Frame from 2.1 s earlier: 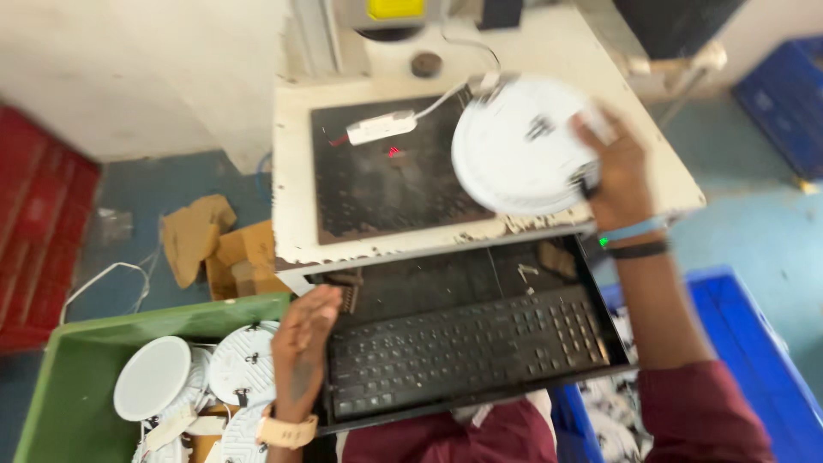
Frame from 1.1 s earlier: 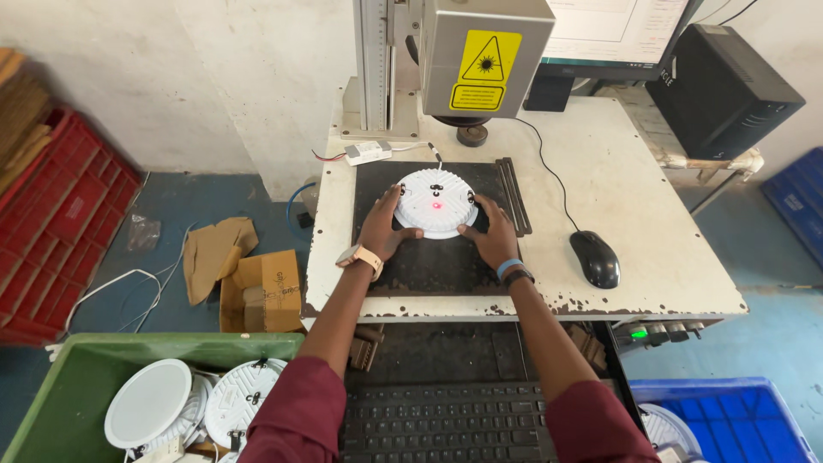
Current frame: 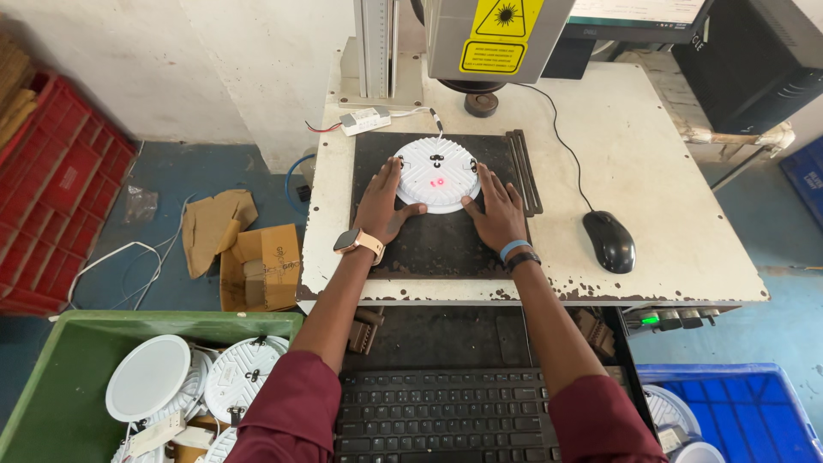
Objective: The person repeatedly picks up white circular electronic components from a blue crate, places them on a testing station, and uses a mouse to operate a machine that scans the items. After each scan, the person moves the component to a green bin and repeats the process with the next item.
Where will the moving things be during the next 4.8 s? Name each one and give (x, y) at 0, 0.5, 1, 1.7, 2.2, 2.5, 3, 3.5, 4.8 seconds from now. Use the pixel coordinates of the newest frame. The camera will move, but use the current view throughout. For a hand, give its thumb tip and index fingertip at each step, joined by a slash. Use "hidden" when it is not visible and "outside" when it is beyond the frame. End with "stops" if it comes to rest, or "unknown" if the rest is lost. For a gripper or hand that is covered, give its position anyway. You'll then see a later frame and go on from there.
black wired computer mouse: (610, 240) (610, 240) (610, 240) (592, 218) stops
left hand: (427, 212)/(393, 159) (430, 209)/(389, 156) (398, 208)/(366, 170) (344, 224)/(320, 211) (341, 228)/(320, 215) (342, 229)/(321, 216) (343, 230)/(322, 217) (344, 231)/(323, 218) (378, 231)/(384, 202)
right hand: (464, 199)/(482, 164) (517, 233)/(522, 218) (515, 425)/(523, 411) (572, 226)/(588, 198) stops

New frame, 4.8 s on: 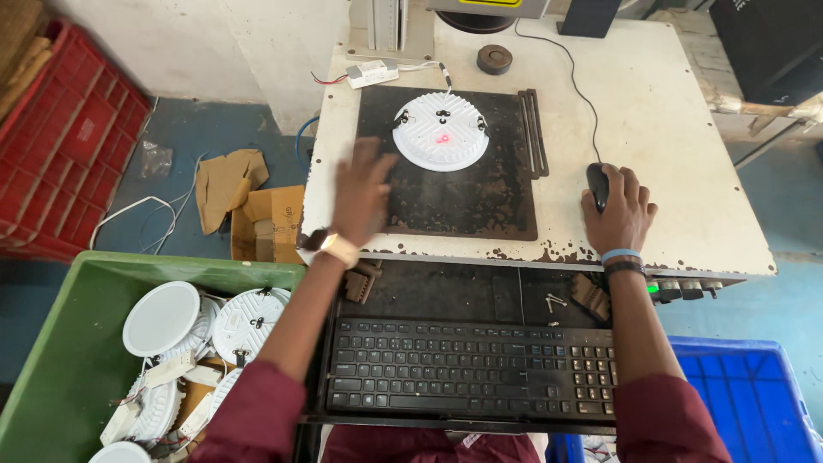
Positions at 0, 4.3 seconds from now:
black wired computer mouse: (602, 188) (628, 200)
right hand: (587, 196)/(606, 170) outside

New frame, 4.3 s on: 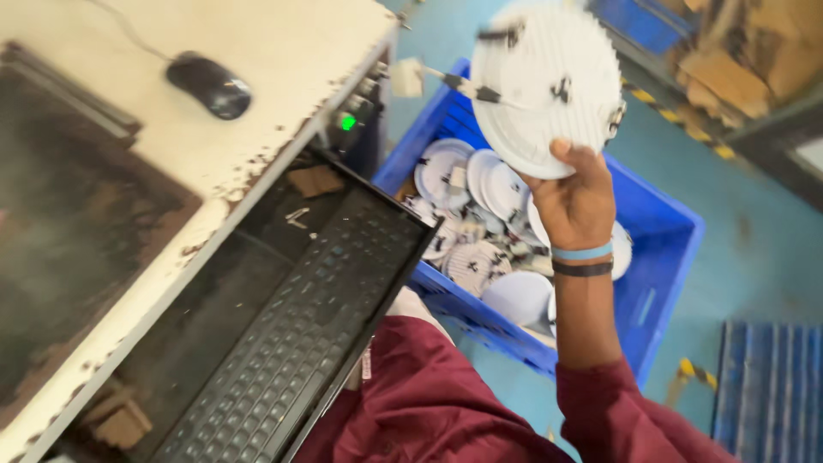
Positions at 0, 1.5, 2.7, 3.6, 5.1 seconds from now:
white round LED light with driver: (547, 87) (128, 166) (30, 180) (12, 184) (8, 185)
right hand: (563, 147)/(548, 110) (172, 264)/(167, 262) (111, 202)/(85, 148) (81, 215)/(43, 108) (78, 210)/(43, 108)

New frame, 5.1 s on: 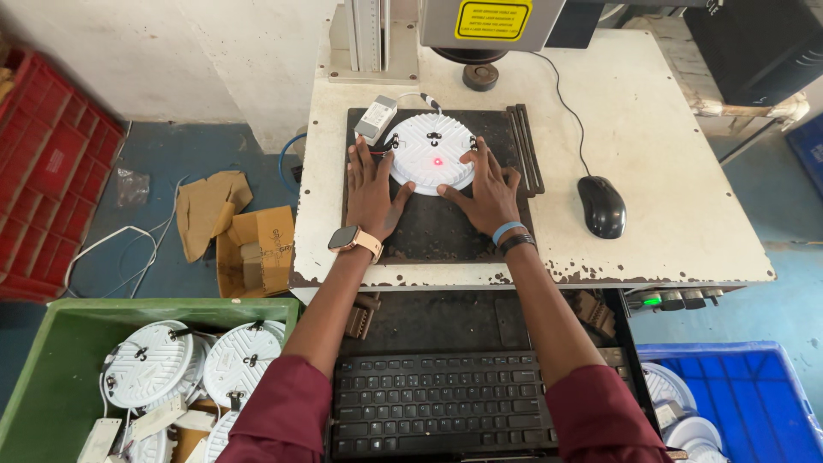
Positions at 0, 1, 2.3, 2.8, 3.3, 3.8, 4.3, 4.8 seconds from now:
left hand: (413, 184)/(388, 150) (402, 176)/(389, 187) (332, 215)/(312, 204) stops
right hand: (438, 190)/(486, 136) (518, 420)/(528, 400) (573, 203)/(583, 176) stops

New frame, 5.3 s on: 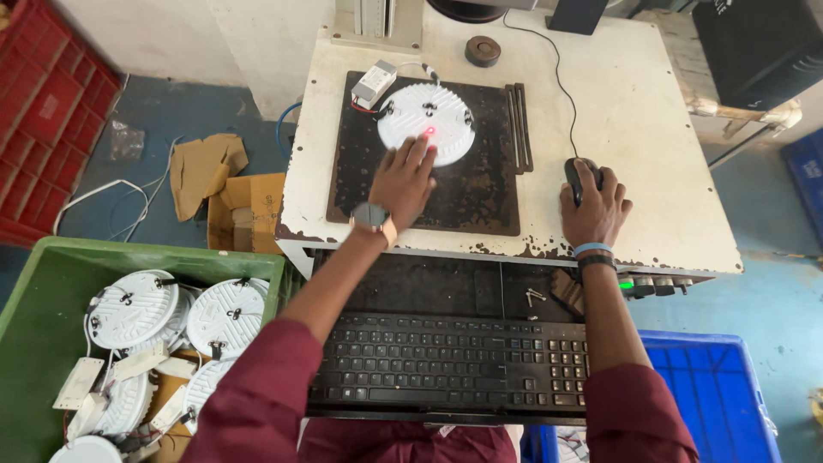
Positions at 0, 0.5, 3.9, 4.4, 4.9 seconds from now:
white round LED light with driver: (426, 123) (432, 232) hidden hidden hidden
left hand: (433, 183)/(433, 149) (429, 304)/(438, 221) unknown
right hand: (565, 189)/(579, 162) (566, 192)/(576, 165) outside outside outside

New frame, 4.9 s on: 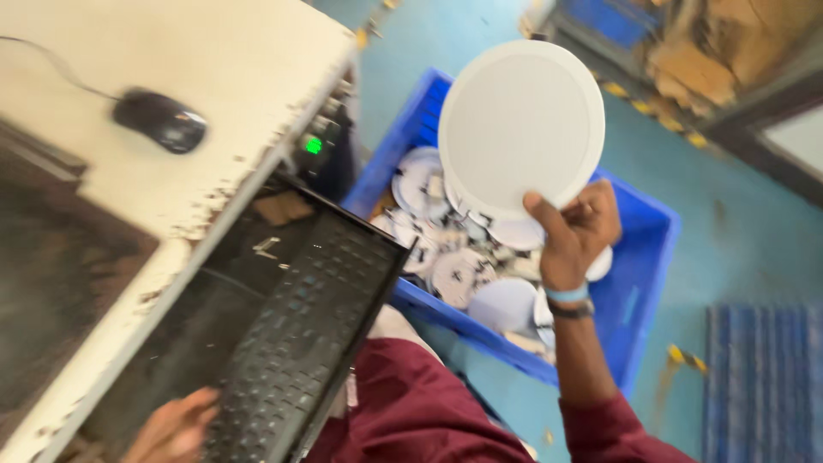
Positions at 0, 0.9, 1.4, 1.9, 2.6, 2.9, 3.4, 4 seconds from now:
white round LED light with driver: (521, 130) (56, 320) (48, 298) outside outside outside outside outside
left hand: (181, 425)/(183, 385) (129, 337)/outside (123, 325)/outside (36, 272)/outside (1, 266)/outside (1, 265)/outside (1, 265)/outside (13, 266)/outside
right hand: (530, 196)/(560, 211) (138, 320)/(153, 317) (149, 304)/(151, 300) (57, 240)/outside (23, 236)/outside (27, 237)/outside (23, 236)/outside (155, 235)/(132, 213)

